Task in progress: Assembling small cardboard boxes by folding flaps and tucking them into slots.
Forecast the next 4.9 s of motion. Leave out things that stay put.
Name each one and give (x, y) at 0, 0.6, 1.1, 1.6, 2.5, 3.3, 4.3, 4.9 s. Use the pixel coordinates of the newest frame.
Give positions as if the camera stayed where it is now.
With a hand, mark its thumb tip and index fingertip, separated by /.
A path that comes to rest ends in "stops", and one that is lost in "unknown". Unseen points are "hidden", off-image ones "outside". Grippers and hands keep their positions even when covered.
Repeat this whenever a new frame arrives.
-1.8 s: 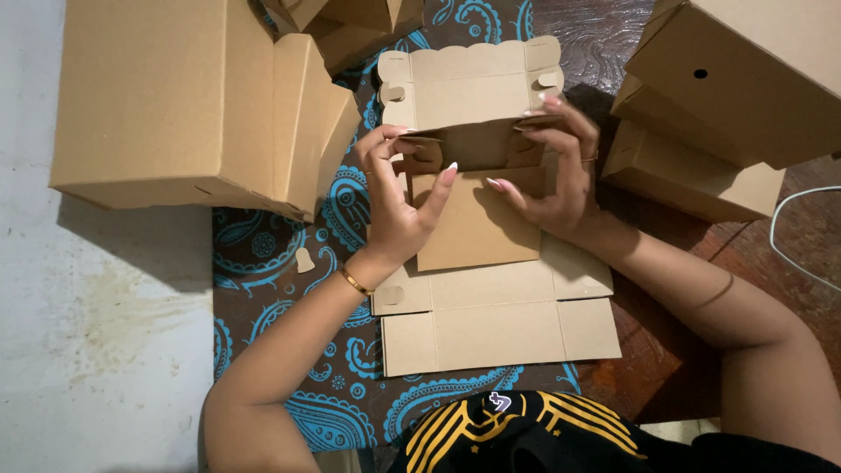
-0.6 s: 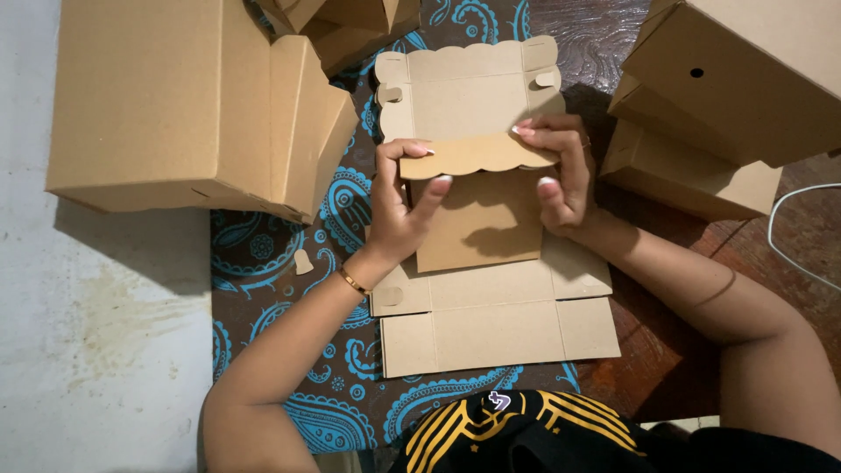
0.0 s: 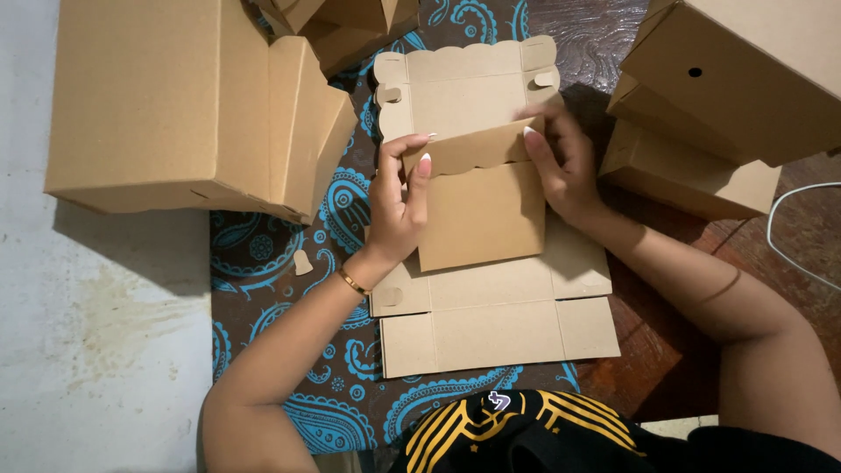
partly folded brown cardboard box with scalloped flap: (480, 197) (479, 204) (477, 205) (476, 205) (483, 200) (535, 129) (528, 162) (545, 155)
left hand: (420, 163)/(421, 139) (424, 161)/(428, 167) (419, 154)/(424, 165) (418, 154)/(425, 165) (468, 180)/(459, 131) (453, 83)/(486, 45) (521, 66)/(488, 86) (534, 57)/(518, 45)
right hand: (535, 130)/(524, 111) (540, 142)/(536, 152) (533, 143)/(524, 160) (531, 143)/(520, 159) (502, 163)/(525, 117) (525, 127)/(561, 48) (528, 108)/(532, 15) (640, 77)/(674, 84)

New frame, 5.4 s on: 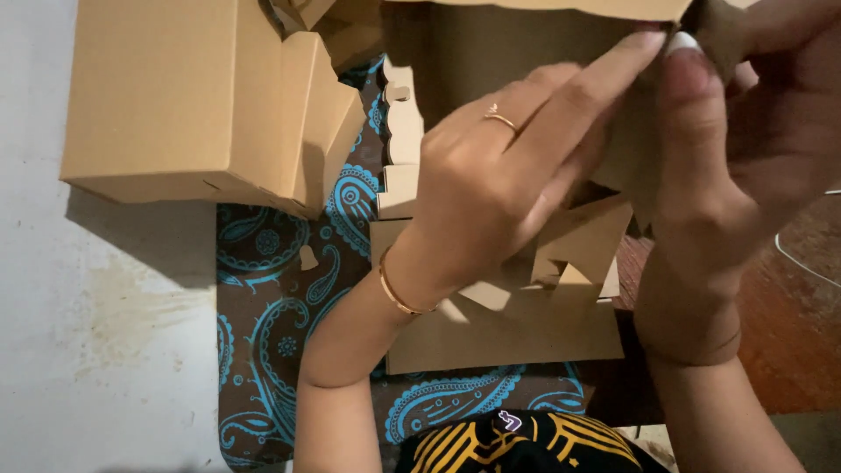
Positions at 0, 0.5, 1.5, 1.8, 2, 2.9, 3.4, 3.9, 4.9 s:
partly folded brown cardboard box with scalloped flap: (578, 138) (577, 118) (522, 86) (568, 114) (555, 115) (553, 112) (548, 125) stops
left hand: (593, 87)/(648, 44) (606, 106)/(660, 43) (532, 67)/(612, 22) (536, 87)/(594, 30) (465, 26)/outside (561, 117)/(556, 62) (554, 60)/(534, 90) (590, 65)/(565, 86) (588, 60)/(566, 67)
right hand: (690, 51)/(707, 59) (714, 49)/(725, 75) (641, 47)/outside (697, 34)/(747, 12) (750, 46)/(793, 44) (678, 15)/(689, 63) (611, 45)/(629, 59) (608, 63)/(623, 52) (642, 38)/(644, 45)

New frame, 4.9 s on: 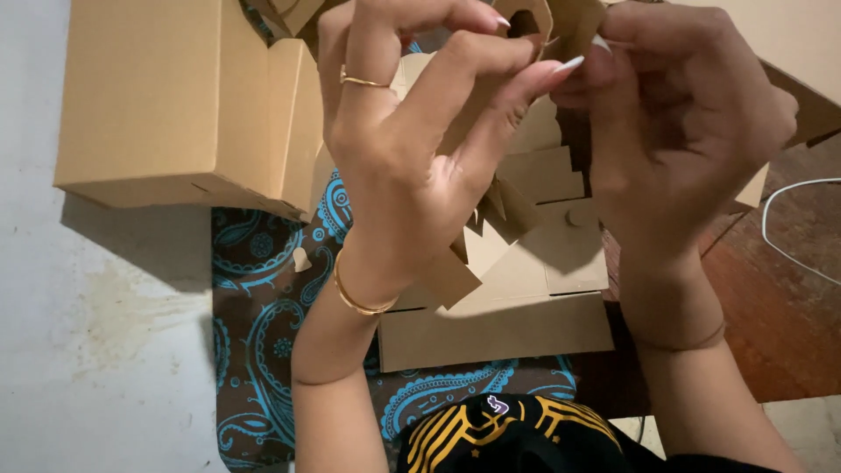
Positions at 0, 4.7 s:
partly folded brown cardboard box with scalloped flap: (519, 118) (462, 101)
left hand: (547, 52)/(528, 60) outside
right hand: (604, 32)/(607, 38) (780, 144)/(779, 70)

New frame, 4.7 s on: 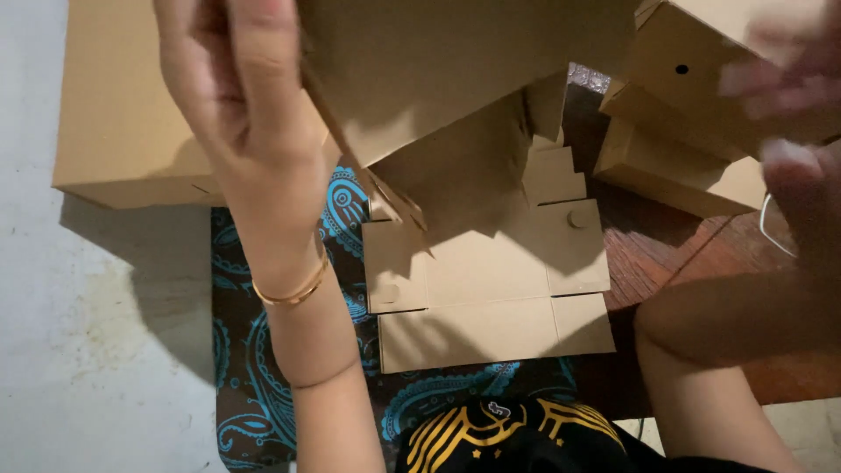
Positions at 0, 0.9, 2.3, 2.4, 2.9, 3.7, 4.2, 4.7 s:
partly folded brown cardboard box with scalloped flap: (460, 99) (524, 139) (511, 152) (511, 145) (506, 119) (506, 112) (494, 99) (493, 105)
left hand: outside (387, 16)/(374, 49) (506, 43)/outside (523, 53)/outside (552, 80)/outside (513, 79)/outside (505, 78)/outside (516, 82)/outside
right hand: (774, 141)/(774, 68) (557, 153)/(633, 66) (595, 73)/(633, 120) (605, 60)/(632, 109) (627, 15)/(656, 71) (569, 41)/(603, 81) (558, 38)/(586, 81) (572, 24)/(603, 77)

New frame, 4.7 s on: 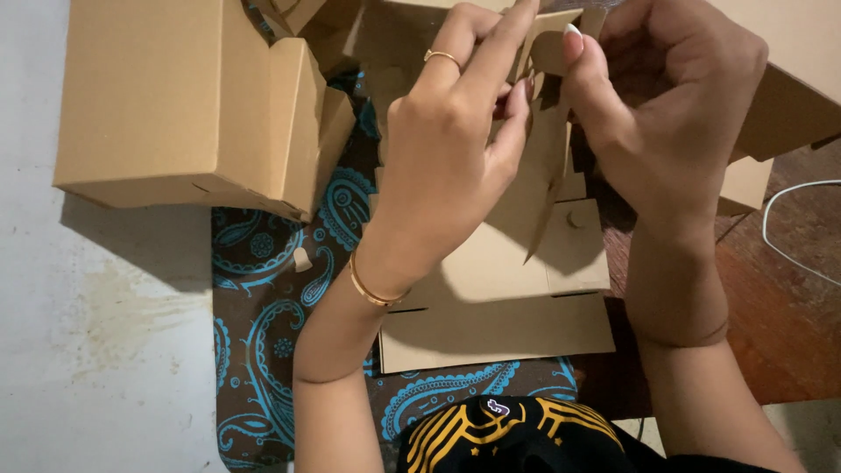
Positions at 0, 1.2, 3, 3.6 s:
partly folded brown cardboard box with scalloped flap: (493, 105) (486, 105) (564, 118) (479, 105)
left hand: (515, 81)/outside (508, 76)/outside (416, 31)/outside (407, 41)/outside
right hand: (571, 24)/(603, 77) (558, 24)/(595, 73) (634, 25)/outside (563, 20)/(588, 56)

